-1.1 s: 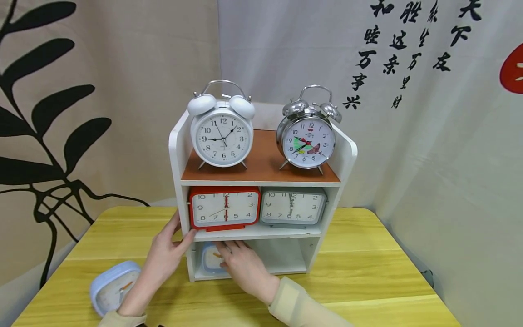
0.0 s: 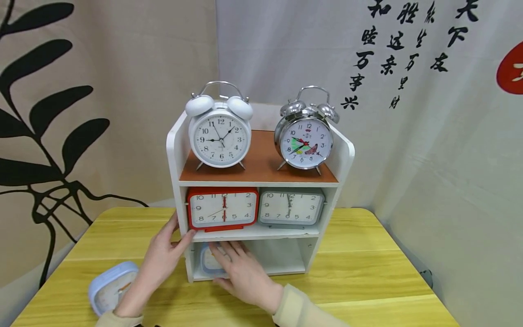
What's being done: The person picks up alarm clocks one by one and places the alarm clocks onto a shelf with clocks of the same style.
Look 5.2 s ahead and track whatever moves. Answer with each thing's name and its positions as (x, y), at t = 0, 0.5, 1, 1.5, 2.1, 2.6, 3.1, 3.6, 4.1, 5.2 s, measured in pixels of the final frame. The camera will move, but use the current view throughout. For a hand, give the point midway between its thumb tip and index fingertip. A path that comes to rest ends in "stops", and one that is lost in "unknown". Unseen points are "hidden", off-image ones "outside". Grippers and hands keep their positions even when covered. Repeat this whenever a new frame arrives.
small light blue square alarm clock: (115, 289) (115, 289) (115, 289) (115, 289) (115, 289) (115, 289) (118, 289) (126, 288) (158, 281) (201, 291)
left hand: (186, 216) (172, 219) (158, 236) (128, 241) (122, 259) (111, 270) (109, 278) (118, 276) (152, 270) (196, 283)
right hand: (207, 261) (223, 269) (293, 230) (328, 215) (320, 215) (316, 216) stops

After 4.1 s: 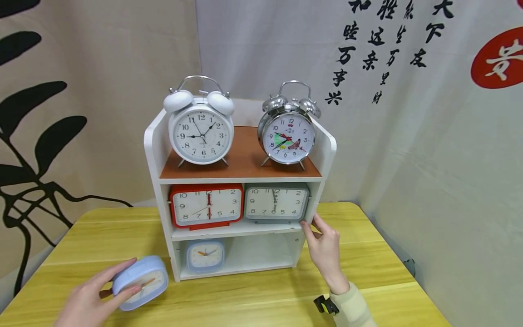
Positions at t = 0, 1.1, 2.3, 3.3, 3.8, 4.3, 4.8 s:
small light blue square alarm clock: (141, 282) (186, 290) (249, 277) (268, 256) (270, 253) stops
left hand: (136, 272) (182, 282) (246, 270) (263, 251) (266, 247) stops

